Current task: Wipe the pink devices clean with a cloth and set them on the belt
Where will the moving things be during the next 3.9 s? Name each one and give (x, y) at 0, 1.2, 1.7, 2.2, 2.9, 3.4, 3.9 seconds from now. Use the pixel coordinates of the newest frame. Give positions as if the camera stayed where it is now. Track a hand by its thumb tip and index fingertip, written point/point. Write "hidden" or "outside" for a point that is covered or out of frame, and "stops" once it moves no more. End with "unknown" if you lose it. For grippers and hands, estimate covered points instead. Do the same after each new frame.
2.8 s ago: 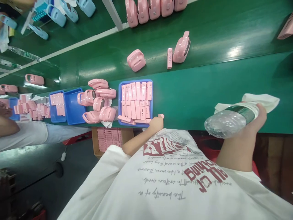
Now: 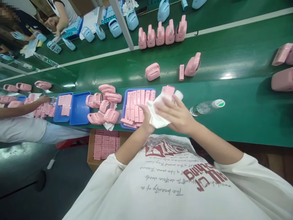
white cloth: (159, 111) (161, 96) (150, 104) (172, 68) (167, 84) (161, 80) (183, 98)
pink toy microphone: (167, 95) (135, 113) (157, 96) (140, 98) (138, 97) (145, 101) (145, 101)
pink speaker with handle: (152, 71) (152, 71) (152, 71) (152, 71) (160, 80) (163, 88) (163, 88)
left hand: (138, 100)/(166, 96) (128, 112)/(142, 112) (149, 101)/(156, 101) (137, 96)/(146, 102) (143, 105)/(138, 93) (132, 98)/(149, 92) (142, 97)/(149, 101)
right hand: (164, 116)/(156, 107) (165, 101)/(158, 95) (151, 122)/(146, 113) (174, 57)/(170, 62) (163, 80)/(165, 78) (164, 74)/(161, 78) (186, 81)/(176, 82)

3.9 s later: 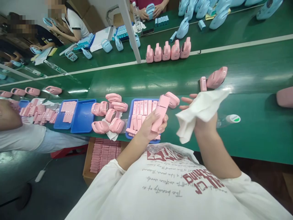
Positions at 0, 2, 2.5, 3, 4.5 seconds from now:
white cloth: (199, 111) (292, 116) (254, 97) (222, 80) (227, 114)
clear plastic bottle: (225, 121) (225, 121) (225, 121) (225, 121) (214, 118)
pink toy microphone: (160, 113) (175, 108) (159, 96) (152, 77) (173, 82)
pink speaker with handle: (173, 100) (173, 100) (173, 100) (173, 100) (174, 116)
pink speaker with handle: (286, 97) outside (251, 76) (200, 68) (184, 72)
left hand: (158, 109)/(164, 112) (163, 114)/(164, 113) (156, 109)/(154, 105) (155, 86)/(153, 84) (179, 126)/(166, 110)
right hand: (203, 95)/(191, 95) outside unknown

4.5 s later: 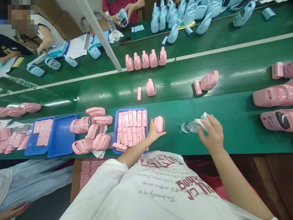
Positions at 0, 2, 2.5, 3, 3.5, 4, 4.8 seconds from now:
white cloth: (202, 121) (246, 136) (237, 132) (239, 119) (224, 116) (167, 131) (183, 124)
clear plastic bottle: (192, 126) (225, 142) (217, 139) (207, 126) (201, 131) stops
pink speaker with handle: (159, 124) (167, 138) (167, 137) (168, 136) (160, 136) (156, 132) (165, 147)
left hand: (165, 134)/(152, 119) (161, 142)/(163, 139) (161, 140)/(160, 139) (169, 139)/(166, 138) (156, 126)/(155, 130) (155, 121)/(153, 129) (155, 122)/(155, 132)
right hand: (198, 127)/(200, 121) (246, 136)/(237, 129) (236, 134)/(231, 126) (228, 120)/(234, 118) (233, 117)/(227, 111) (159, 155)/(152, 140) (187, 146)/(179, 128)

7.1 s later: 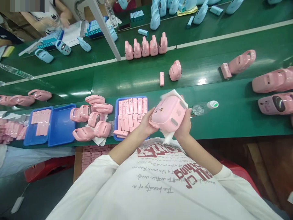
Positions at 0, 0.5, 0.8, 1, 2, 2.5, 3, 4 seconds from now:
white cloth: (173, 116) (174, 131) (178, 111) (175, 117) (176, 121) (186, 123) (189, 124) (172, 101)
pink speaker with handle: (168, 114) (166, 121) (165, 118) (165, 113) (156, 107) stops
pink toy microphone: hidden hidden hidden hidden (127, 124) (151, 120) (153, 121) (160, 124)
left hand: (156, 108)/(163, 108) (162, 111)/(157, 113) (156, 100)/(156, 107) (156, 96)/(159, 101) (128, 127)/(125, 123) (148, 125)/(150, 120) (161, 127)/(164, 128) (156, 119)/(160, 124)
right hand: (190, 109)/(176, 99) (177, 109)/(167, 111) (186, 108)/(173, 107) (185, 109)/(176, 107) (181, 116)/(178, 114) (193, 119)/(190, 116) (199, 121)/(196, 117) (170, 118)/(163, 110)

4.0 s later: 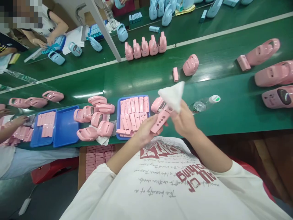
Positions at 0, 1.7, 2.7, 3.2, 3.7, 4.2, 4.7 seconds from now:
white cloth: (173, 96) (187, 91) (155, 95) (164, 108) (160, 93) (156, 83) (177, 100)
pink speaker with handle: (157, 105) (157, 105) (157, 105) (157, 105) (156, 91) (152, 80) (159, 76)
pink toy microphone: (161, 120) (164, 109) (153, 110) (148, 107) (149, 92) (150, 80) (150, 80)
pink toy microphone: hidden hidden hidden hidden hidden (125, 107) (134, 101)
left hand: (157, 115)/(162, 120) (148, 103)/(167, 113) (149, 100)/(159, 105) (149, 104)/(152, 107) unknown
right hand: (171, 113)/(164, 105) (190, 94)/(179, 94) (159, 115)/(151, 107) (160, 102)/(160, 98) (154, 87)/(153, 87) (152, 78)/(153, 73) (182, 97)/(180, 91)

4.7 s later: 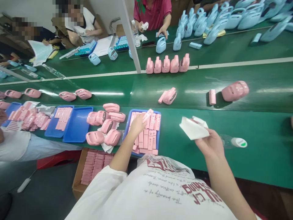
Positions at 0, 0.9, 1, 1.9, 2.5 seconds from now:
white cloth: (194, 128) (237, 173) (239, 175) (246, 180) (255, 172)
pink toy microphone: (147, 116) hidden hidden hidden (177, 138)
left hand: (146, 122)/(146, 115) (170, 141)/(169, 140) (172, 141)/(172, 142) (168, 141)/(167, 141) (175, 143)/(173, 137)
right hand: (201, 127)/(199, 120) (245, 173)/(245, 169) (246, 176)/(247, 172) (262, 186)/(267, 182) (280, 182)/(275, 172)

